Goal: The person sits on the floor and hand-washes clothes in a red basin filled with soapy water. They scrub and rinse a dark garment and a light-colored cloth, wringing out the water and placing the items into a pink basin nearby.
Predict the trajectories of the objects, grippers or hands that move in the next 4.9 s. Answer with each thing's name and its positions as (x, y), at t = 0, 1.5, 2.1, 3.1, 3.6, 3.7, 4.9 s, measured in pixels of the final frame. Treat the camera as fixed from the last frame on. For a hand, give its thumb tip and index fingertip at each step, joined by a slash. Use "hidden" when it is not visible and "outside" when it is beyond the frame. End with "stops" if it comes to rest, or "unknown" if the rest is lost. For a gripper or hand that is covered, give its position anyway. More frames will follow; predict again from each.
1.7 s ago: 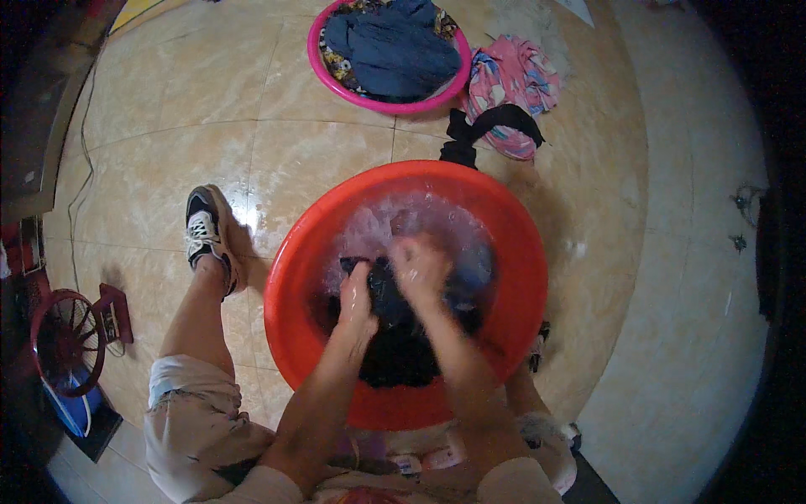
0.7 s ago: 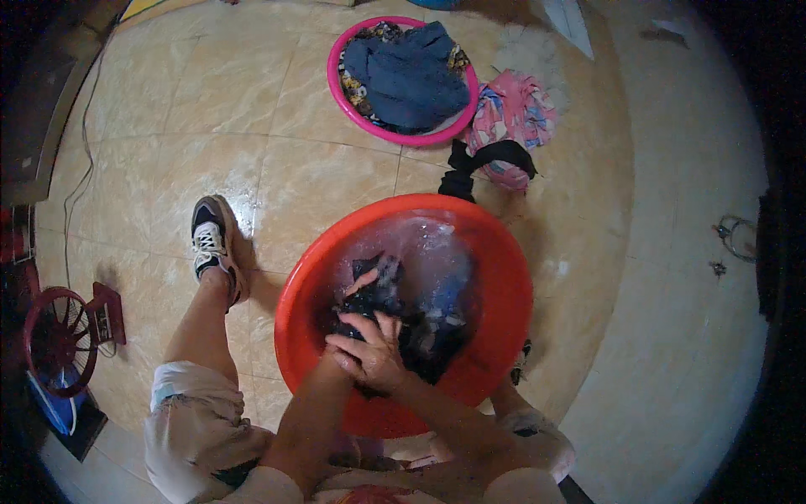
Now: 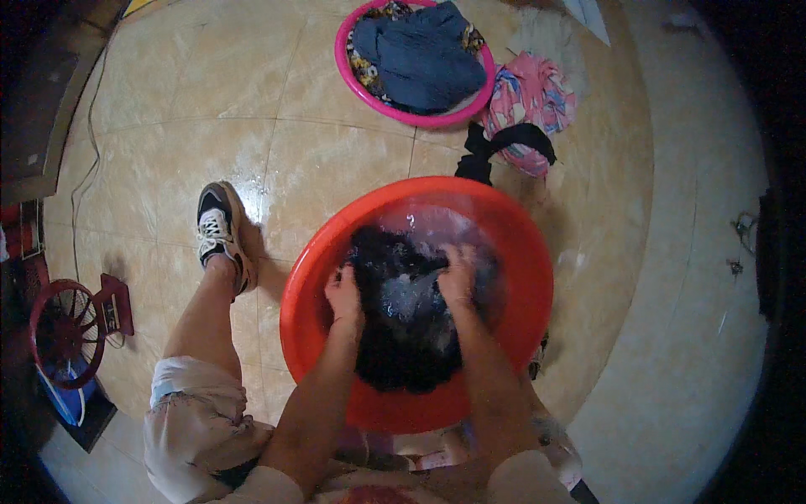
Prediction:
wet black garment: (401, 309) (392, 316) (405, 319) (421, 351) (420, 364) (418, 355) (426, 372)
left hand: (350, 264)/(349, 259) (353, 254)/(375, 247) (381, 268)/(381, 259) (422, 292)/(443, 288) (420, 333)/(422, 313) (396, 333)/(385, 298) (398, 372)/(399, 341)
right hand: (444, 269)/(443, 247) (395, 304)/(395, 303) (403, 244)/(409, 253) (366, 404)/(365, 385) (486, 305)/(474, 302) (495, 310)/(478, 303) (502, 349)/(494, 345)

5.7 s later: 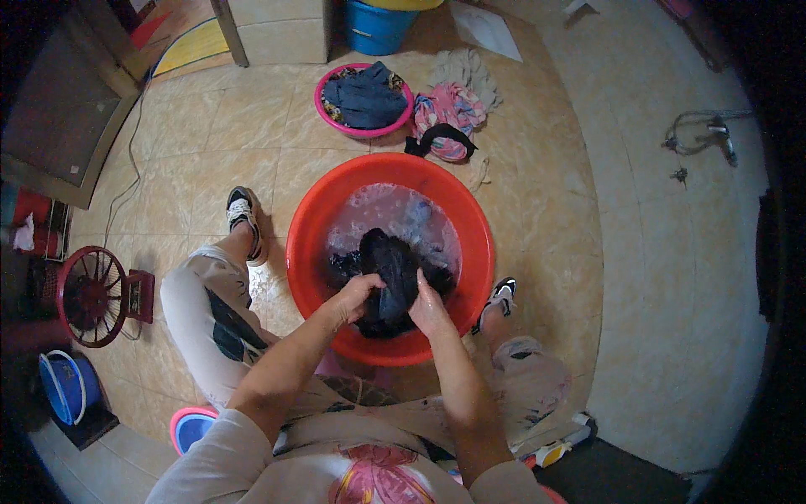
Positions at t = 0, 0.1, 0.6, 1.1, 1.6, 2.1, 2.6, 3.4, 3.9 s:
wet black garment: (389, 283) (380, 279) (386, 288) (387, 282) (380, 293) (387, 289) (394, 280) (374, 252) (369, 274)
left hand: (383, 283)/(393, 279) (385, 275)/(381, 268) (368, 271)/(371, 269) (328, 247)/(342, 247) (400, 289)/(408, 285) (353, 286)/(361, 267) (350, 271)/(352, 250) (337, 221)/(330, 210) (326, 260)/(327, 256)
right hand: (408, 284)/(408, 272) (401, 278)/(398, 271) (421, 268)/(419, 262) (459, 268)/(453, 259) (395, 288)/(392, 269) (444, 242)/(442, 245) (515, 216)/(506, 214) (418, 195)/(418, 199) (409, 282)/(410, 288)

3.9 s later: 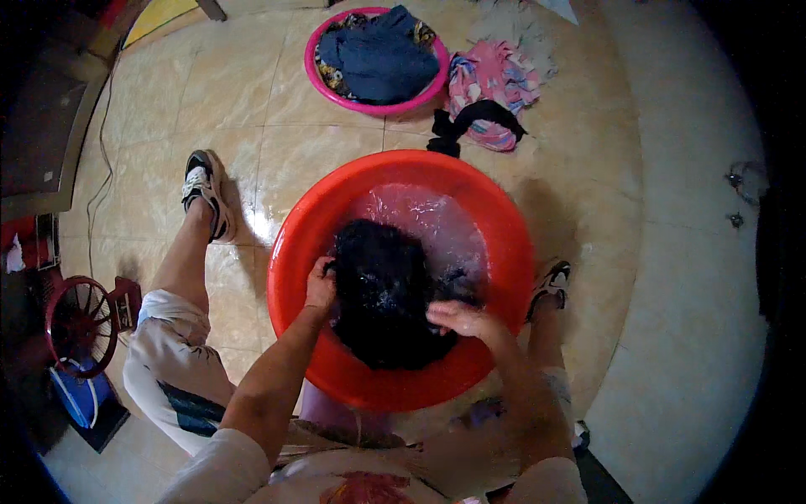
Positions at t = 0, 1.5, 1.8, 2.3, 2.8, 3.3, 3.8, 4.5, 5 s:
wet black garment: (384, 296) (392, 307) (390, 290) (379, 290) (388, 304) (384, 292) (395, 292) (380, 291) (383, 280)
left hand: (334, 269)/(336, 263) (373, 229)/(388, 232) (344, 227)/(356, 231) (351, 217)/(369, 215) (361, 227)/(378, 228) (343, 248)/(342, 238) (373, 231)/(389, 231) (347, 250)/(344, 246) (353, 217)/(382, 219)
right hand: (431, 318)/(431, 319) (379, 248)/(385, 248) (425, 223)/(434, 210) (388, 275)/(387, 261) (370, 246)/(379, 245) (409, 243)/(409, 225) (358, 328)/(343, 305) (393, 240)/(399, 225) (363, 324)/(367, 306)

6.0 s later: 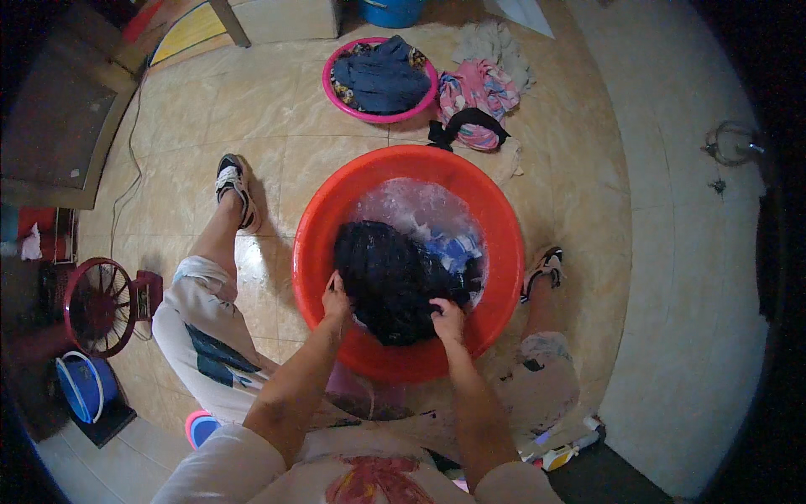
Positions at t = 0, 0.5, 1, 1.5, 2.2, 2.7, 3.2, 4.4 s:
wet black garment: (390, 283) (398, 284) (400, 287) (408, 285) (405, 262) (405, 257) (404, 264) (397, 281)
left hand: (339, 268)/(342, 264) (359, 286)/(350, 262) (355, 255)/(360, 249) (350, 239)/(355, 242) (319, 201)/(316, 181) (362, 232)/(355, 231) (377, 224)/(360, 222) (351, 250)/(350, 250)
right hand: (438, 309)/(438, 296) (438, 302)/(443, 284) (414, 298)/(423, 280) (472, 248)/(470, 255) (474, 235)/(470, 217) (446, 229)/(453, 215) (417, 226)/(423, 214) (404, 235)/(402, 214)

